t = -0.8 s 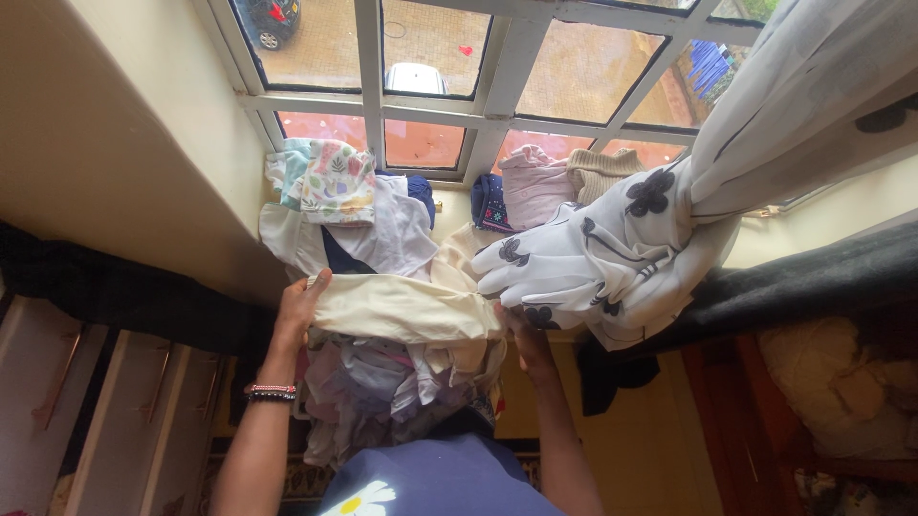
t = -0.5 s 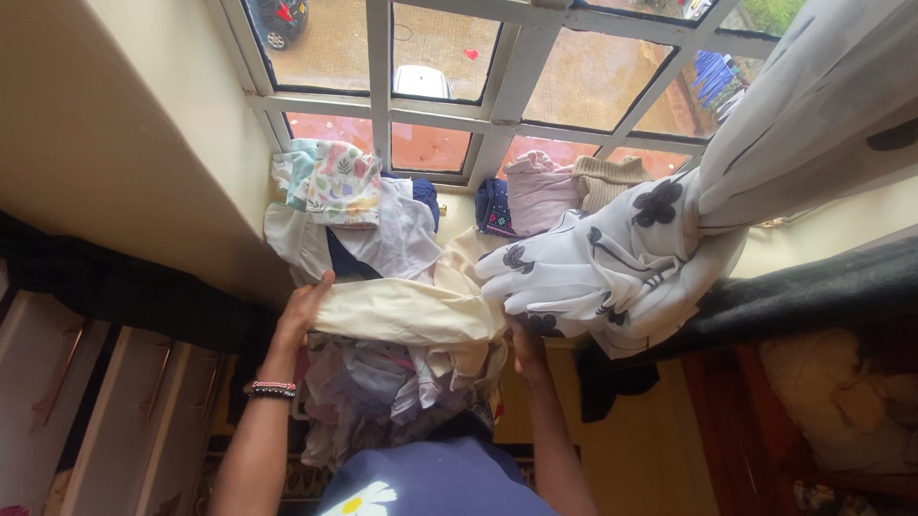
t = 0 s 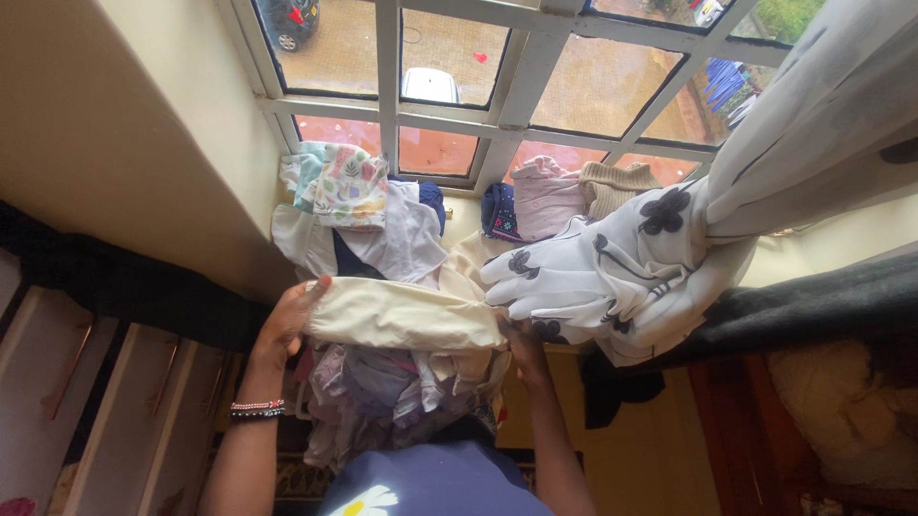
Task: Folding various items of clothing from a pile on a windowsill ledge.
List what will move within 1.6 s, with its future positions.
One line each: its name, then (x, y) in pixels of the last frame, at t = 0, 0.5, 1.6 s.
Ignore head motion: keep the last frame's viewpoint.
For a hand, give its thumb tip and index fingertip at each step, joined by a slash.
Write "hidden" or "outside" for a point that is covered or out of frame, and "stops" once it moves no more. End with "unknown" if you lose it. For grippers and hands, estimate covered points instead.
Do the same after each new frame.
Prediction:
cream baby pants: (407, 315) (399, 322) (411, 336)
left hand: (328, 280)/(342, 289) (323, 303)/(330, 296) (358, 417)/(357, 396)
right hand: (499, 316)/(501, 302) (486, 354)/(481, 357) (382, 372)/(369, 364)

